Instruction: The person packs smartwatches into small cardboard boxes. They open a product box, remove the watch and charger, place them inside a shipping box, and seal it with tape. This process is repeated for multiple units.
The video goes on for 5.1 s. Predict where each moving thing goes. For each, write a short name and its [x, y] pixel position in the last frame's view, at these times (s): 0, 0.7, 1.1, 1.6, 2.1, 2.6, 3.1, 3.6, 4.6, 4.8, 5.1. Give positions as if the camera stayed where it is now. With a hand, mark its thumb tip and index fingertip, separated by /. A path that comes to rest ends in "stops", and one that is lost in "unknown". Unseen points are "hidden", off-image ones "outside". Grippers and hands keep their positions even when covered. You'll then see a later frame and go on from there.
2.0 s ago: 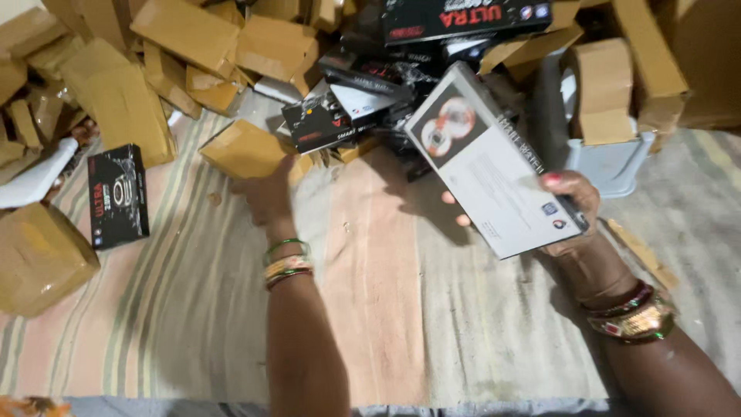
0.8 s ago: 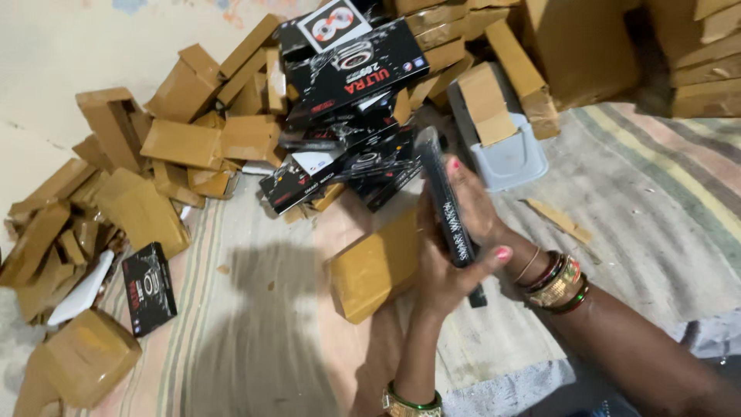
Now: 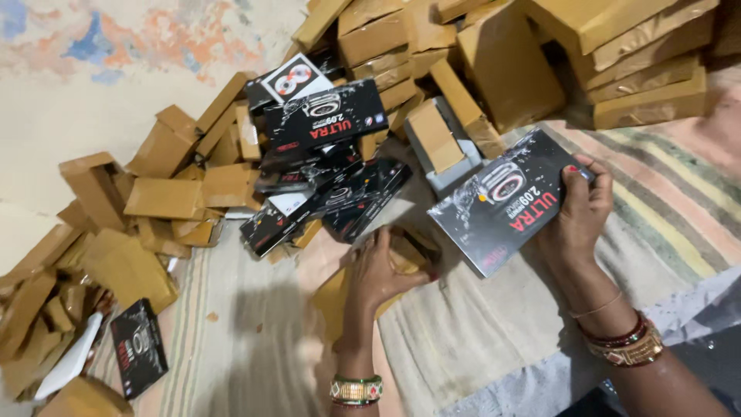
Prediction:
black Ultra smartwatch box: [509, 202] [506, 185] [496, 184] [483, 194] [471, 210] [472, 212] [433, 189] [375, 226] [419, 250] [403, 255] [395, 247]
brown cardboard shipping box: [365, 287] [362, 298] [356, 301] [354, 310] [353, 313] [361, 300] [405, 258] [383, 250] [387, 275] [387, 272] [380, 280]
left hand: [430, 275]/[391, 222] [419, 250]/[408, 248] [440, 269]/[411, 253] [446, 273]/[401, 240] [450, 283]/[399, 236] [427, 292]/[386, 212] [461, 254]/[374, 185] [429, 251]/[336, 197] [449, 272]/[390, 211] [436, 267]/[381, 224] [432, 256]/[362, 224]
right hand: [569, 166]/[577, 155] [556, 180]/[585, 159] [533, 184]/[568, 164] [517, 193]/[552, 168] [494, 204]/[524, 178] [509, 200]/[542, 178] [449, 214]/[475, 169] [384, 266]/[389, 224] [429, 249]/[433, 239] [424, 247]/[411, 213] [424, 250]/[414, 227]

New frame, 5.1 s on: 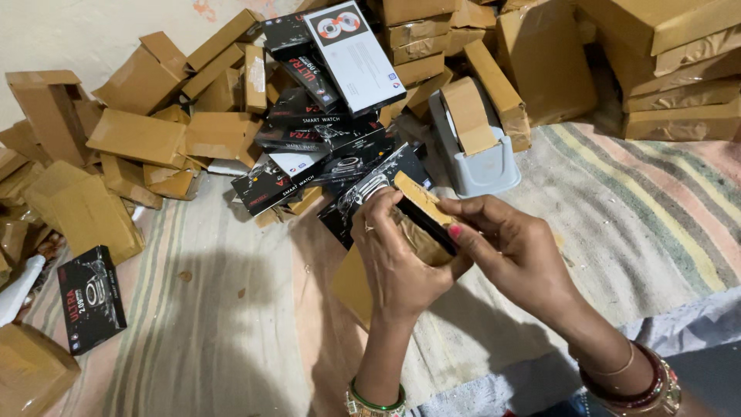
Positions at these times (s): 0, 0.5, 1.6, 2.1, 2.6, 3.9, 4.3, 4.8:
brown cardboard shipping box: [394, 257] [379, 272] [401, 274] [401, 274] [401, 274] [390, 257] [380, 262] [384, 277]
piece of brown tape: hidden hidden hidden [479, 150] [509, 166] [367, 214] [346, 216] [349, 224]
left hand: [465, 238]/[399, 193] [442, 246]/[394, 193] [465, 191]/[462, 118] [454, 151]/[476, 104] [471, 184]/[476, 124] [372, 231]/[357, 191] [353, 221]/[342, 220] [314, 225]/[316, 209]
right hand: [457, 231]/[447, 206] [439, 257]/[430, 233] [474, 142]/[493, 137] [485, 147]/[497, 161] [513, 173]/[523, 175] [385, 217]/[389, 200] [369, 228]/[370, 122] [342, 248]/[330, 228]

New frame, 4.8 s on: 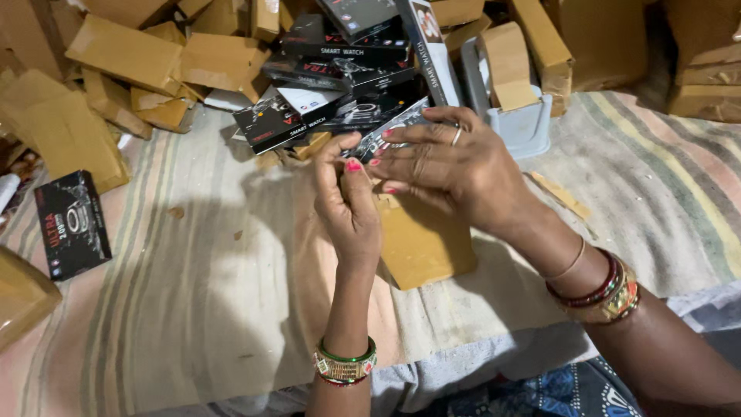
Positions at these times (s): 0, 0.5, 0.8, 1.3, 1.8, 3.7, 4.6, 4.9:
brown cardboard shipping box: [423, 229] [424, 225] [425, 223] [435, 186] [420, 218] hidden hidden hidden
taped brown cardboard box: [542, 49] [542, 49] [542, 49] [542, 49] [542, 49] [542, 49] [571, 23] [576, 15]
left hand: [358, 162]/[359, 144] [404, 185]/[386, 170] [402, 184]/[385, 162] [328, 192]/[332, 165] [388, 216]/[371, 199] [369, 231]/[364, 208] [372, 217]/[345, 200] [363, 153]/[339, 145]
right hand: [394, 190]/[383, 165] [424, 183]/[412, 159] [422, 180]/[414, 160] [387, 257]/[371, 223] [440, 199]/[447, 154] outside [581, 52]/[617, 17] [576, 57]/[614, 20]

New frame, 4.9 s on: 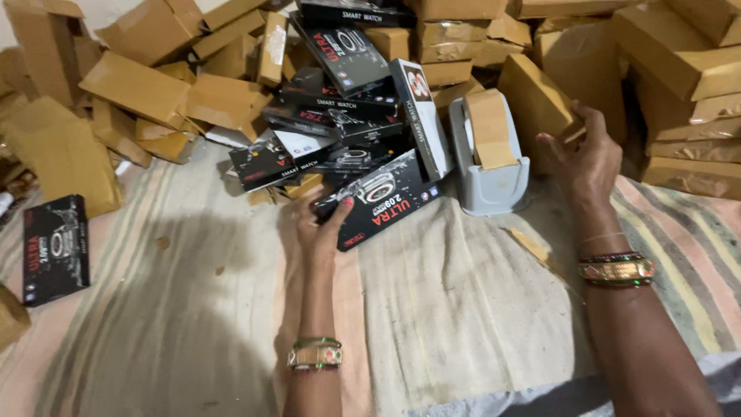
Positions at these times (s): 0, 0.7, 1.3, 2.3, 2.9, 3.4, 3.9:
taped brown cardboard box: [540, 102] [516, 132] stops
black Ultra smartwatch box lid: [376, 199] [378, 239] [385, 220] [383, 231] [379, 227] [374, 224] [371, 222]
white smartwatch box tray: hidden hidden hidden hidden hidden [377, 232] [366, 246]
left hand: [345, 205]/[323, 195] [324, 221]/[325, 215] [327, 223]/[336, 229] [379, 235]/[374, 217] [375, 233]/[366, 215] [364, 236]/[354, 212] [339, 227]/[352, 213]
right hand: [544, 135]/[576, 107] [421, 273]/[403, 209] [435, 234]/[427, 215] [425, 250]/[397, 216] [421, 256]/[399, 215] [417, 240]/[398, 210] [414, 240]/[393, 209]

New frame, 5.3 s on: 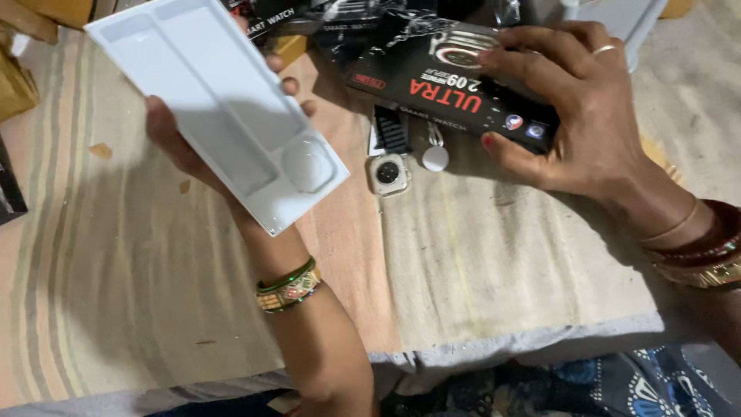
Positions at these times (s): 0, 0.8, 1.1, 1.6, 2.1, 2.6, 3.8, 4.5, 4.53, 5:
black Ultra smartwatch box lid: [454, 79] [452, 60] stops
white smartwatch box tray: [218, 114] [243, 95] [222, 103] [301, 115] [313, 117] [323, 107] [295, 111] [322, 103] [324, 103] [315, 101]
smartwatch body: [388, 174] [379, 167] [379, 116] outside [436, 19] [357, 163] [342, 167] [369, 163] [369, 165] [356, 156]
black ribbed watch strap: [390, 127] [390, 127] [390, 127] [390, 127] [390, 127] hidden [390, 121] [287, 60] [284, 61] [287, 98]
left hand: [146, 99]/[231, 28] [183, 102]/[246, 25] [161, 111]/[195, 34] [230, 81]/[312, 38] [240, 68]/[327, 39] [246, 67]/[326, 33] [228, 78]/[306, 38] [237, 63]/[327, 26] [245, 61]/[335, 28] [228, 67]/[316, 29]
right hand: [494, 138]/[491, 57] [385, 195]/[372, 159] [397, 144]/[378, 107] [442, 44]/outside [439, 30]/outside [365, 171]/[365, 145] [390, 164]/[425, 148] [351, 118]/[345, 91] [348, 129]/[340, 100] [359, 99]/[350, 87]

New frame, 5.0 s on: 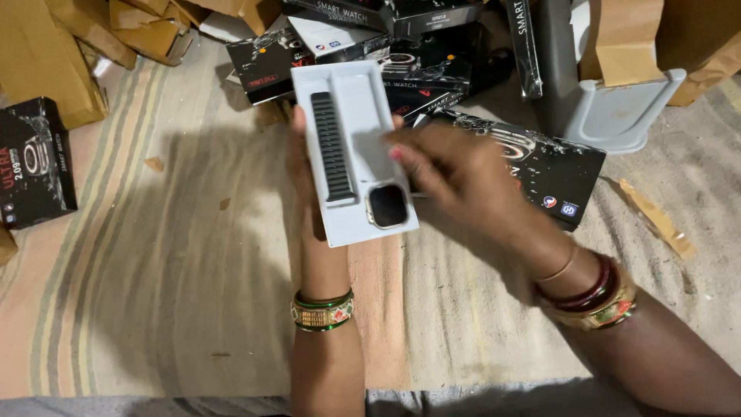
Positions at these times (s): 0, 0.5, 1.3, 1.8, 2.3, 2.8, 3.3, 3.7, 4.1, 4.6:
black Ultra smartwatch box lid: [515, 166] [515, 166] [515, 166] [515, 166] [515, 166] [515, 166] [515, 166] [515, 166] [438, 143] [445, 122]
white smartwatch box tray: [354, 153] [329, 151] [389, 164] [334, 153] [339, 152] [342, 154] [354, 155] [363, 158] [321, 153] [322, 152]
smartwatch body: [387, 205] [371, 194] [404, 234] [374, 195] [377, 202] [379, 206] [390, 206] [400, 208] [366, 185] [365, 187]
black ribbed watch strap: [330, 147] [307, 151] [371, 129] [310, 152] [319, 153] [322, 152] [335, 153] [344, 154] [301, 153] [301, 153]
black watch strap with buckle: hidden [417, 178] [365, 174] [313, 159] [321, 161] [324, 163] [337, 162] [347, 165] [305, 161] [305, 161]
white charger with cable: hidden hidden hidden [460, 202] [435, 174] [471, 104] [394, 133] [383, 133] [340, 137] [341, 139]
left hand: [286, 116]/[365, 95] [261, 124]/[338, 90] [345, 113]/[380, 113] [268, 121]/[350, 94] [275, 116]/[354, 93] [282, 121]/[356, 97] [299, 110]/[330, 94] [313, 115]/[337, 105] [259, 125]/[323, 92] [257, 125]/[314, 90]
right hand: [397, 157]/[389, 145] [419, 198]/[415, 175] [384, 192]/[371, 170] [447, 194]/[437, 180] [447, 183]/[426, 157] [505, 90]/[505, 94] [425, 146]/[429, 148] [391, 167]/[388, 154] [433, 191]/[438, 107] [399, 201]/[416, 194]

